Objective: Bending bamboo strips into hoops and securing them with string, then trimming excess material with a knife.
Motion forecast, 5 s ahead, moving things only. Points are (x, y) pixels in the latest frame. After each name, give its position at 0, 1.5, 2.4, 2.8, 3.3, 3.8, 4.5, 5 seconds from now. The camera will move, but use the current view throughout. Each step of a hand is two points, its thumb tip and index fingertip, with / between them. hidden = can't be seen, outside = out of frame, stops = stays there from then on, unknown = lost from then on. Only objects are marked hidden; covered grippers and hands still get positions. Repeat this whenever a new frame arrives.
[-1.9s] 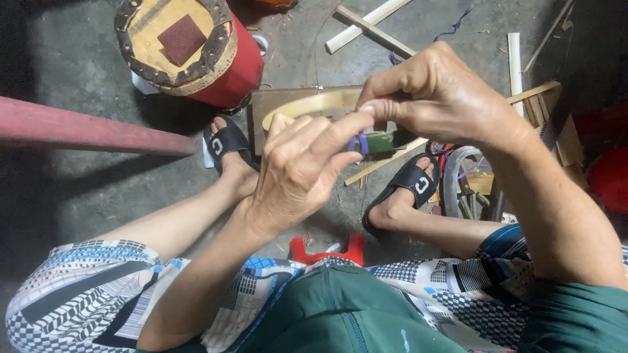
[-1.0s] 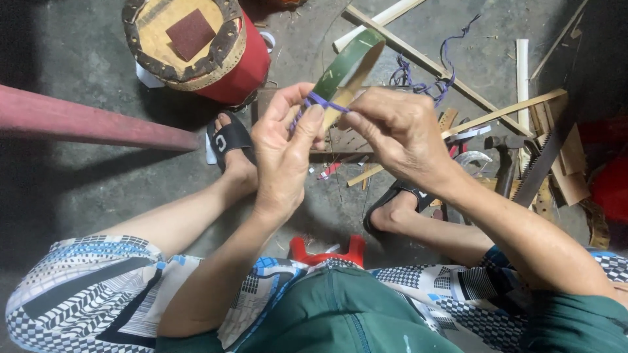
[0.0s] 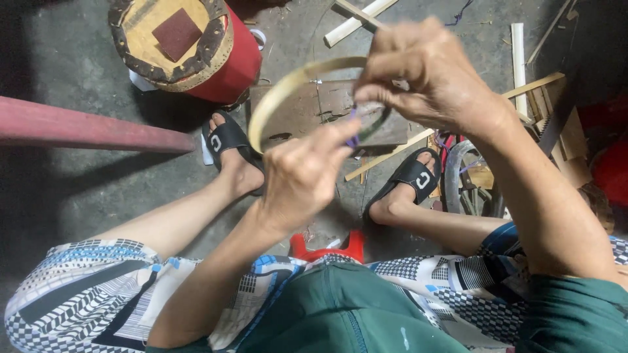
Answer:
green bamboo hoop: (322, 106) (321, 77) (277, 70) (307, 96) (324, 94) (315, 95) (318, 98) (323, 95)
purple binding string: (353, 132) (308, 104) (305, 108) (332, 135) (333, 138) (335, 141) (335, 141) (328, 138)
left hand: (339, 140)/(354, 122) (307, 110)/(303, 93) (300, 111)/(293, 104) (330, 141)/(322, 124) (327, 144)/(322, 129) (332, 153)/(327, 121) (336, 149)/(327, 123) (326, 147)/(320, 116)
right hand: (353, 100)/(362, 92) (332, 107)/(333, 107) (354, 133)/(353, 121) (378, 115)/(386, 119) (392, 122)/(404, 113) (381, 113)/(393, 117) (389, 117)/(400, 113) (383, 117)/(397, 115)

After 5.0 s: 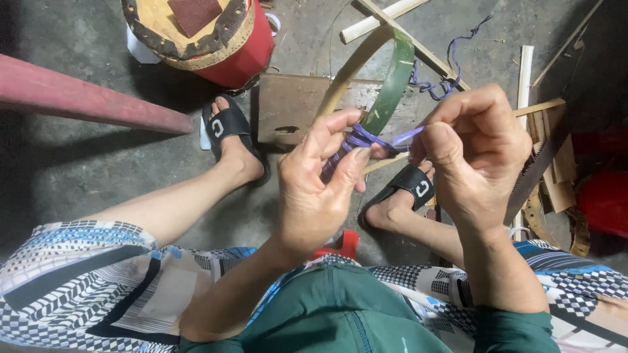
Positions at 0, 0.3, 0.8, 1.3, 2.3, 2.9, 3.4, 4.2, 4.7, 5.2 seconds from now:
green bamboo hoop: (368, 93) (353, 95) (353, 93) (350, 92) (339, 95) (334, 107) (341, 109) (378, 95) (345, 89) (428, 49)
purple binding string: (367, 139) (370, 145) (367, 147) (364, 148) (353, 145) (367, 143) (380, 141) (338, 140) (356, 134) (379, 122)
left hand: (363, 148)/(360, 115) (371, 153)/(370, 124) (370, 154)/(366, 130) (367, 155)/(364, 130) (362, 149)/(356, 126) (358, 148)/(362, 130) (362, 145)/(373, 125) (373, 136)/(382, 129) (373, 143)/(361, 104) (408, 123)/(420, 112)
right hand: (433, 125)/(442, 124) (422, 120)/(436, 128) (394, 129)/(402, 136) (392, 130)/(400, 138) (383, 127)/(392, 134) (355, 141)/(359, 138) (428, 167)/(421, 170) (488, 120)/(471, 90) (354, 148)/(361, 141) (493, 88)/(467, 100)

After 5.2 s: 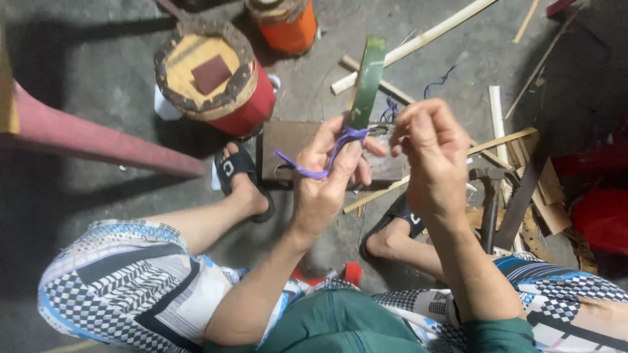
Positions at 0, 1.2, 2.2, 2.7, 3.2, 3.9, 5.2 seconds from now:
green bamboo hoop: (365, 93) (368, 97) (347, 135) (345, 133) (346, 130) (362, 106) (274, 105)
purple binding string: (339, 145) (316, 142) (328, 164) (328, 158) (323, 155) (307, 115) (323, 142)
left hand: (358, 144)/(369, 137) (350, 121)/(354, 145) (351, 152)/(347, 169) (351, 149)/(342, 167) (346, 141)/(340, 162) (290, 88)/(312, 126) (317, 130)/(328, 103)
right hand: (415, 116)/(402, 126) (380, 86)/(391, 60) (353, 100)/(357, 90) (352, 99)/(357, 86) (350, 88)/(358, 73) (436, 75)/(391, 88) (393, 102)/(387, 104)

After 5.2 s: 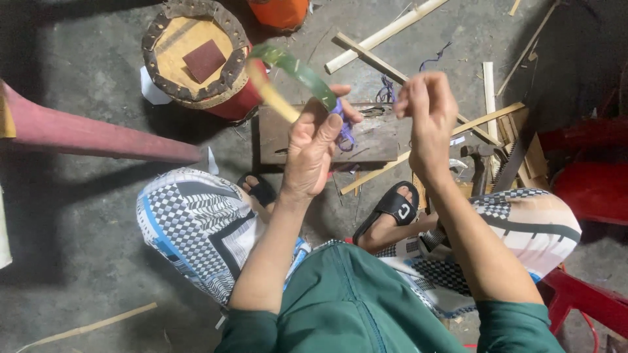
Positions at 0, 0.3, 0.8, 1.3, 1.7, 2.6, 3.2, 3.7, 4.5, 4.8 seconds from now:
green bamboo hoop: (294, 90) (295, 97) (339, 95) (290, 96) (288, 95) (368, 164) (429, 181) (382, 154) (388, 175) (432, 160)
purple binding string: (342, 126) (343, 127) (337, 135) (345, 123) (352, 121) (366, 122) (384, 132) (361, 134) (375, 141) (368, 130)
left hand: (338, 115)/(346, 87) (336, 112)/(347, 91) (333, 114)/(349, 117) (335, 123)/(350, 84) (345, 121)/(352, 93) (356, 131)/(362, 106) (379, 150)/(374, 101) (361, 130)/(366, 108) (378, 139)/(383, 121) (372, 136)/(370, 112)
right hand: (407, 85)/(399, 86) (342, 141)/(355, 148) (329, 169)/(342, 178) (352, 153)/(353, 156) (373, 147)/(367, 143) (389, 111)/(390, 107) (433, 115)/(429, 110) (391, 129)/(409, 104) (390, 132)/(405, 120) (412, 111)/(417, 103)

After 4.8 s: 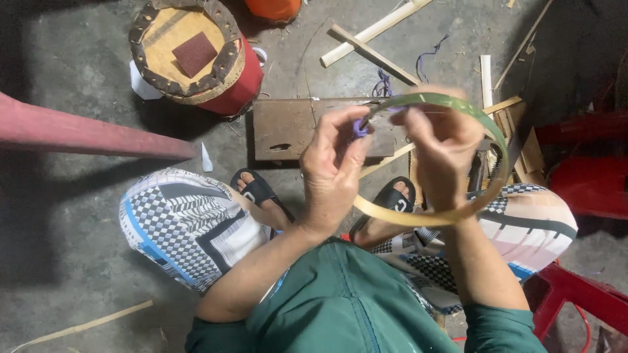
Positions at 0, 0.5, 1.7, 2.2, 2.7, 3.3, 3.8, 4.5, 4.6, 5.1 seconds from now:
green bamboo hoop: (427, 159) (396, 131) (372, 109) (353, 109) (357, 113) (358, 105) (367, 114) (361, 104) (356, 102) (340, 93)
purple binding string: (361, 127) (334, 134) (343, 141) (343, 140) (342, 140) (341, 129) (345, 134) (345, 129) (346, 132) (353, 137)
left hand: (365, 134)/(363, 109) (349, 130)/(343, 102) (361, 136)/(364, 103) (360, 135)/(361, 108) (355, 135)/(357, 104) (349, 131)/(347, 116) (346, 139)/(351, 114) (348, 138)/(351, 114) (349, 140)/(356, 113) (353, 144)/(369, 121)
right hand: (407, 108)/(411, 100) (371, 131)/(364, 103) (375, 127)/(372, 125) (367, 127)/(362, 123) (364, 129)/(360, 126) (361, 133)/(364, 142) (356, 135)/(361, 142) (361, 146)/(355, 151) (369, 144)/(362, 153) (364, 155)/(384, 180)

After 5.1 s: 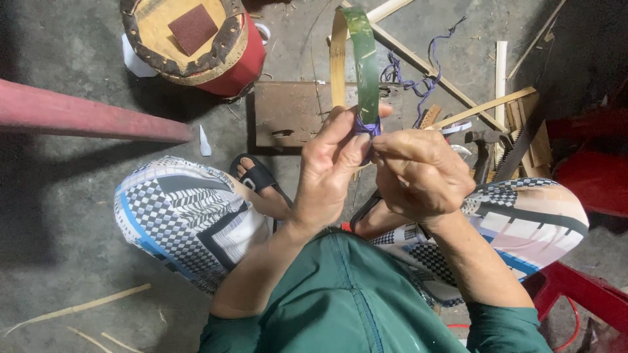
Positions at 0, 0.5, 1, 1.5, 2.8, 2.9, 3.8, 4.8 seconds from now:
green bamboo hoop: (356, 78) (346, 85) (361, 86) (379, 89) (357, 88) (355, 91) (360, 102) (348, 101)
purple binding string: (367, 127) (378, 137) (383, 139) (375, 137) (373, 149) stops
left hand: (367, 135)/(385, 110) (370, 139)/(389, 116) (375, 142)/(393, 127) (367, 144)/(374, 113) (373, 150)/(382, 134) (373, 150)/(383, 135) (373, 154)/(374, 129) (370, 156)/(376, 134)
right hand: (379, 148)/(398, 175) (395, 142)/(405, 139) (405, 138)/(412, 144) (411, 153)/(415, 146) (406, 139)/(412, 141) (405, 142)/(410, 144) (401, 141)/(406, 147) (395, 143)/(401, 147)

